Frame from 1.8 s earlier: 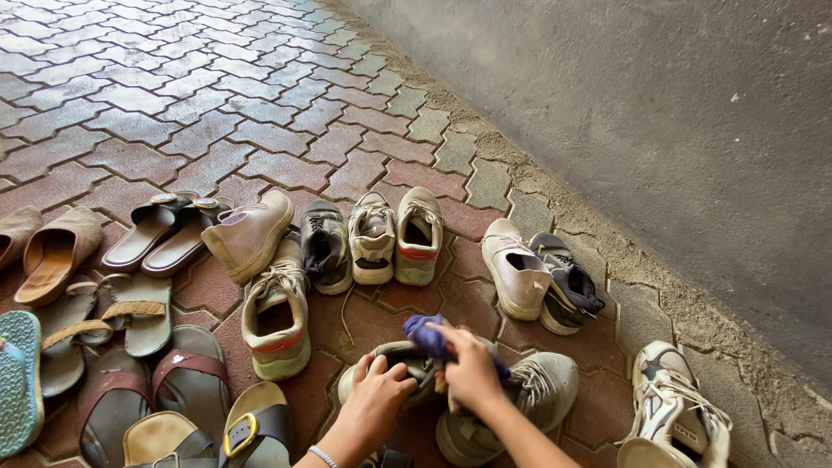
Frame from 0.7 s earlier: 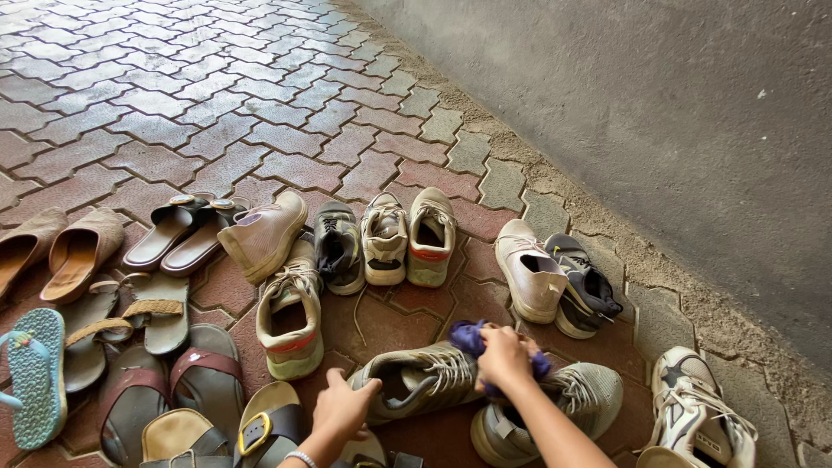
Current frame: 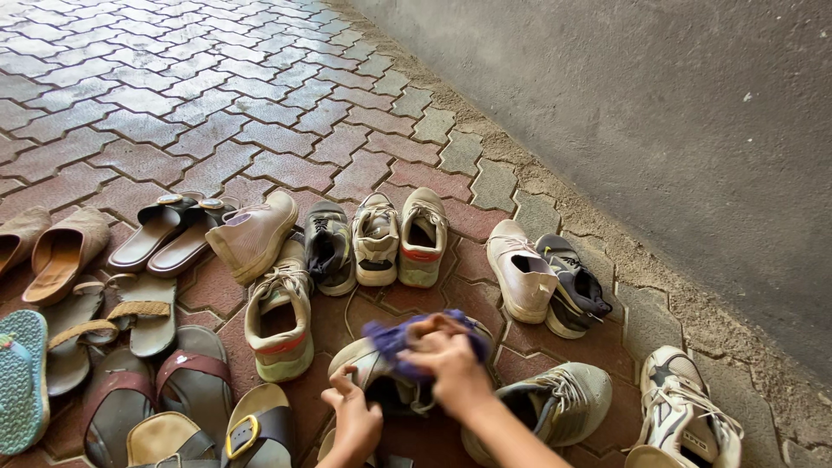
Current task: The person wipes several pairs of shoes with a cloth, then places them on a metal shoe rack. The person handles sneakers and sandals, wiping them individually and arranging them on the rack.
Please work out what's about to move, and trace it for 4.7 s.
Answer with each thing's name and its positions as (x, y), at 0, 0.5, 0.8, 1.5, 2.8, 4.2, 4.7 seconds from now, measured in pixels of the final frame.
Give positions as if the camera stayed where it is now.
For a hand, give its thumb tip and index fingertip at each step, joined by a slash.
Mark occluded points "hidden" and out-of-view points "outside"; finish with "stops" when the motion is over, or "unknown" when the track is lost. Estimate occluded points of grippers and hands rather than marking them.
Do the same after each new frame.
purple and orange cloth: (422, 341) (356, 367) (444, 324) (441, 326) (455, 358) (453, 381) (464, 348)
grey-green lace-up sneaker: (397, 373) (434, 362) (407, 374) (401, 374) (406, 364) (431, 329) (427, 345)
left hand: (370, 406)/(347, 366) (374, 418)/(333, 361) (374, 415)/(334, 362) (373, 415)/(331, 360) (378, 384)/(338, 340) (420, 344)/(422, 358) (411, 343)/(419, 354)
right hand: (442, 369)/(405, 353) (350, 396)/(325, 376) (474, 341)/(454, 329) (461, 348)/(428, 331) (467, 395)/(428, 364) (422, 443)/(412, 428) (489, 388)/(455, 361)

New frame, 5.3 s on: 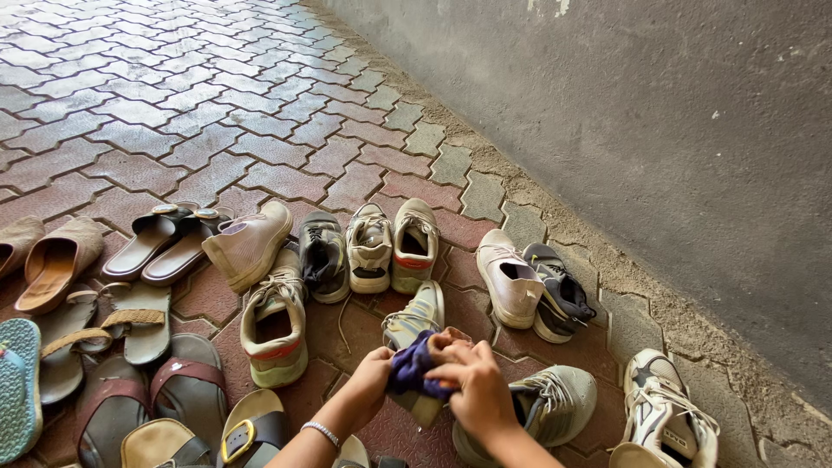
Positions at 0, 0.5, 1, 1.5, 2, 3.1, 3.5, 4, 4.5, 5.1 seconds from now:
purple and orange cloth: (421, 363) (442, 328) (453, 316) (450, 303) (513, 344) (631, 399) (566, 357) stops
grey-green lace-up sneaker: (416, 341) (412, 383) (422, 360) (418, 370) (431, 366) (460, 365) (459, 371) stops
left hand: (403, 359)/(409, 358) (418, 403)/(416, 377) (417, 407)/(422, 386) (408, 416)/(413, 415) (405, 417)/(413, 414) (441, 407)/(457, 396) (451, 411)/(461, 395) (452, 414)/(461, 402) (455, 424)/(468, 403) (447, 427)/(462, 407)
right hand: (453, 384)/(431, 374) (473, 374)/(439, 332) (479, 360)/(449, 314) (477, 328)/(457, 293) (546, 362)/(517, 339) (576, 430)/(568, 402) (475, 450)/(495, 428) (494, 447)/(487, 439) (506, 453)/(503, 436) (490, 457)/(494, 446)

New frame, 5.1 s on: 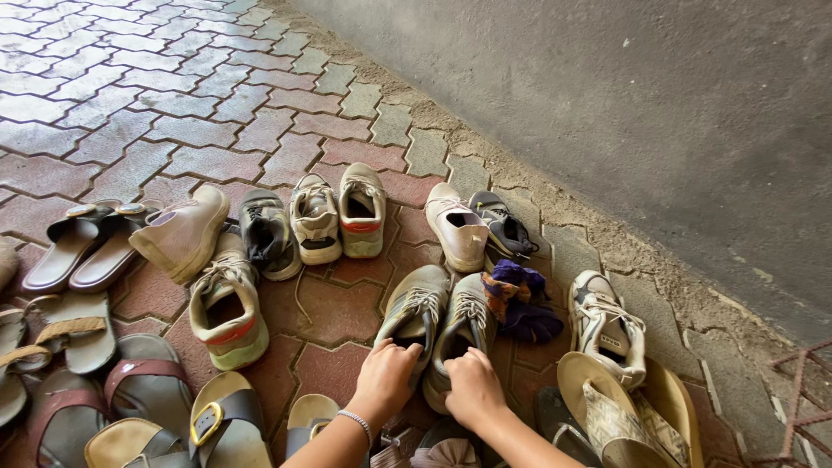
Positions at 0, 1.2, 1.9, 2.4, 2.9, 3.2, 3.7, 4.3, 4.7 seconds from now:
grey-green lace-up sneaker: (411, 322) (383, 291) (370, 95) hidden hidden hidden hidden hidden hidden
grey-green lace-up sneaker: (463, 334) (445, 300) (518, 148) hidden hidden hidden hidden hidden hidden
left hand: (406, 372)/(419, 352) (402, 358)/(412, 331) (439, 251)/(448, 186) unknown
right hand: (448, 391)/(451, 381) (468, 363)/(444, 357) (643, 252)/(562, 242) unknown

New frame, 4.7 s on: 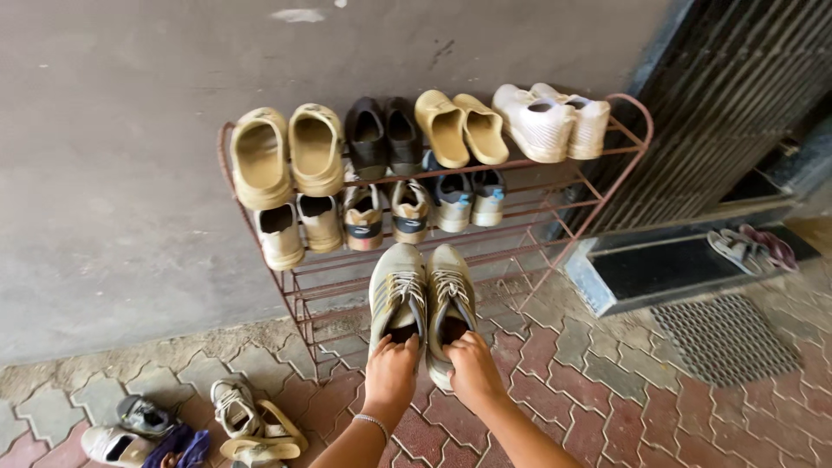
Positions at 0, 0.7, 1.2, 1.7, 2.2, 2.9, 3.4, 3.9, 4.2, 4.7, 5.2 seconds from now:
grey-green lace-up sneaker: (398, 300) (454, 261) (516, 240) (533, 227) (568, 218) (568, 190) (552, 179) (545, 177) (539, 175) (527, 172) (523, 171)
grey-green lace-up sneaker: (450, 303) (509, 253) (572, 231) (585, 212) (623, 204) (617, 174) (593, 167) (585, 165) (574, 163) (560, 163) (555, 165)
left hand: (406, 362)/(414, 339) (450, 324)/(454, 307) (504, 306)/(504, 284) (527, 293)/(527, 274) (547, 278)/(550, 269) (541, 239)/(542, 232) (527, 224)/(529, 214) (523, 224)/(526, 214) (520, 216)/(523, 209) (509, 196)/(510, 193) (508, 192)/(505, 172)
right hand: (451, 370)/(445, 349) (494, 332)/(486, 315) (544, 308)/(536, 293) (567, 289)/(551, 275) (584, 280)/(576, 263) (573, 241)/(565, 227) (556, 224)/(547, 212) (551, 219)/(541, 209) (548, 209)/(536, 202) (533, 201)/(530, 196) (531, 197)/(521, 181)

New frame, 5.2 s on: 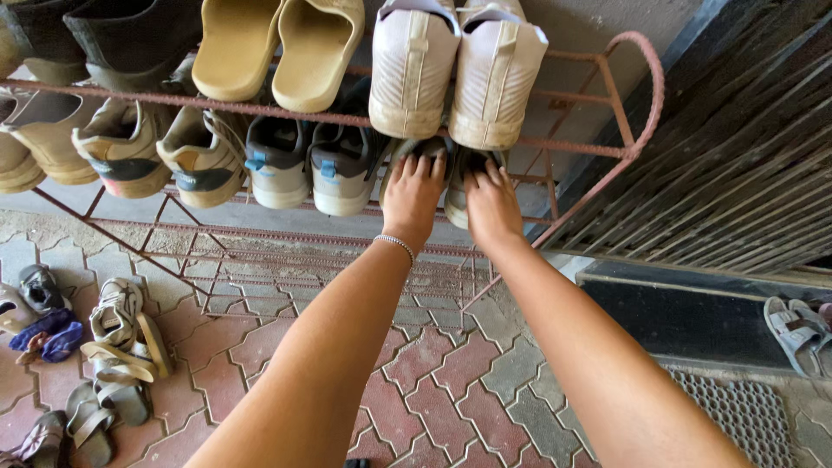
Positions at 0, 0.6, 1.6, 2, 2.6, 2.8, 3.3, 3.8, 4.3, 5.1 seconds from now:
left hand: (435, 185)/(439, 148) (414, 233)/(429, 187) (276, 380)/(258, 319) outside/(99, 416) outside outside outside outside outside outside
right hand: (477, 204)/(470, 172) (462, 237)/(462, 186) (345, 365)/(315, 294) (227, 444)/(173, 370) outside outside outside outside outside (46, 359)/(26, 346)

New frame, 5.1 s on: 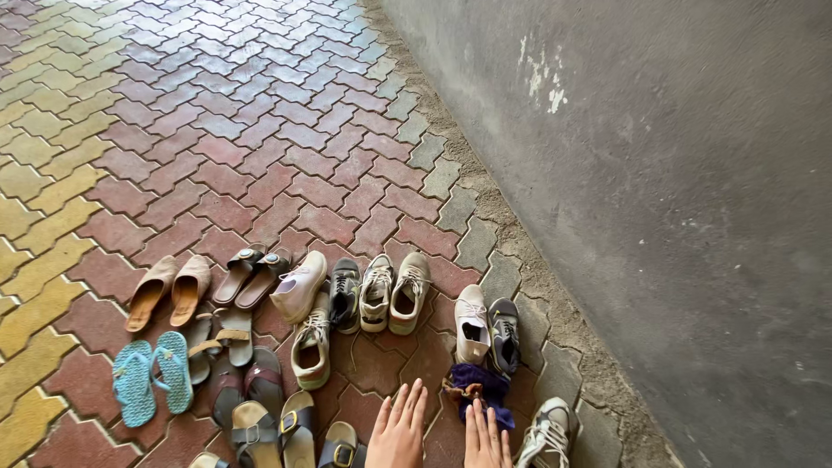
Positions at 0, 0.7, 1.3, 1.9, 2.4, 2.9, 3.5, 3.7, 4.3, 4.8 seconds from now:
pale pink sneaker: (471, 325) (471, 325) (471, 325) (471, 325) (453, 349) (464, 338) (404, 366) (386, 376) (359, 386) (362, 366)
left hand: (417, 425)/(421, 387) (405, 392)/(407, 363) (406, 361)/(408, 345) (405, 368)/(405, 350) (403, 361)/(413, 341) (392, 368)/(402, 344) (381, 379)/(385, 349) (369, 395)/(379, 361) (339, 407)/(348, 389) (310, 340)/(300, 311)
right hand: (472, 434)/(472, 400) (440, 402)/(444, 373) (429, 354)/(428, 336) (428, 358)/(430, 338) (461, 346)/(467, 322) (475, 335)/(474, 334) (399, 370)/(397, 365) (373, 389)/(373, 383) (347, 407)/(347, 392) (332, 346)/(334, 315)

